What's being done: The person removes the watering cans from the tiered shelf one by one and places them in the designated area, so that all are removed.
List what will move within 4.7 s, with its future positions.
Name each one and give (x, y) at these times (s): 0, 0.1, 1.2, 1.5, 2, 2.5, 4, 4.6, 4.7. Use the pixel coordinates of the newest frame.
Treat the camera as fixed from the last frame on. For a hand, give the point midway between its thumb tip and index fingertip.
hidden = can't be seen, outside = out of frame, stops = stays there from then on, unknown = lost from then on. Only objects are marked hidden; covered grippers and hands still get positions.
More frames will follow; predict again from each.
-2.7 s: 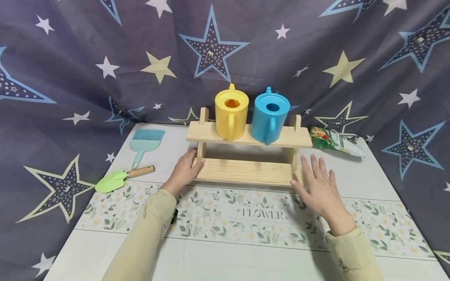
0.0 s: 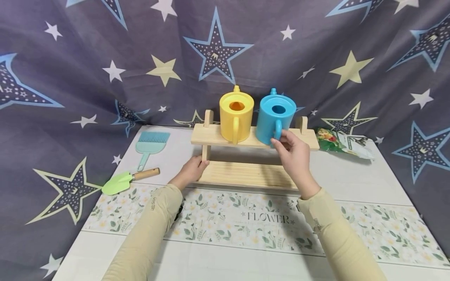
blue watering can: (275, 119) (275, 120) (285, 123) (290, 125) (301, 128) (319, 134) (346, 167) (341, 171) (340, 172)
right hand: (268, 135) (269, 136) (281, 139) (287, 141) (300, 146) (321, 153) (351, 182) (345, 186) (344, 186)

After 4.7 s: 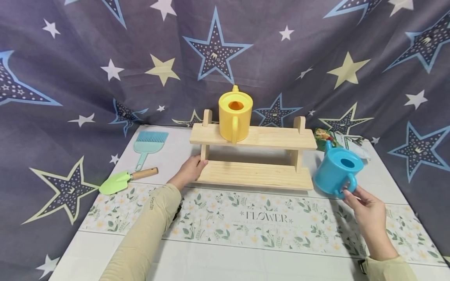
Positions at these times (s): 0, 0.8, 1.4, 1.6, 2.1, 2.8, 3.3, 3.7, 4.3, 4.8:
right hand: (342, 185) (338, 196) (354, 186) (360, 179) (319, 163) (262, 150) (242, 143) (233, 138) (227, 137) (229, 138)

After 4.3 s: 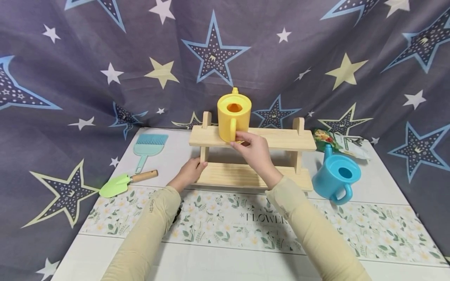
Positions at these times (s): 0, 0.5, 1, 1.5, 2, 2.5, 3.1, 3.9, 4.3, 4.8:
yellow watering can: (233, 118) (234, 119) (236, 119) (247, 122) (261, 126) (275, 129) (297, 133) (342, 140) (365, 145) (393, 149)
right hand: (226, 138) (228, 139) (235, 139) (247, 142) (261, 146) (277, 149) (301, 155) (345, 162) (368, 167) (394, 173)

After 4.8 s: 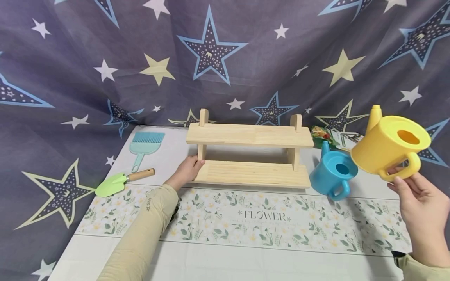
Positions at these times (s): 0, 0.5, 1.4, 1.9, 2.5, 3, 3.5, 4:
yellow watering can: (389, 146) (397, 153) (378, 166) (371, 171) (369, 177) stops
right hand: (390, 169) (395, 174) (380, 186) (374, 188) (368, 197) (364, 200) unknown

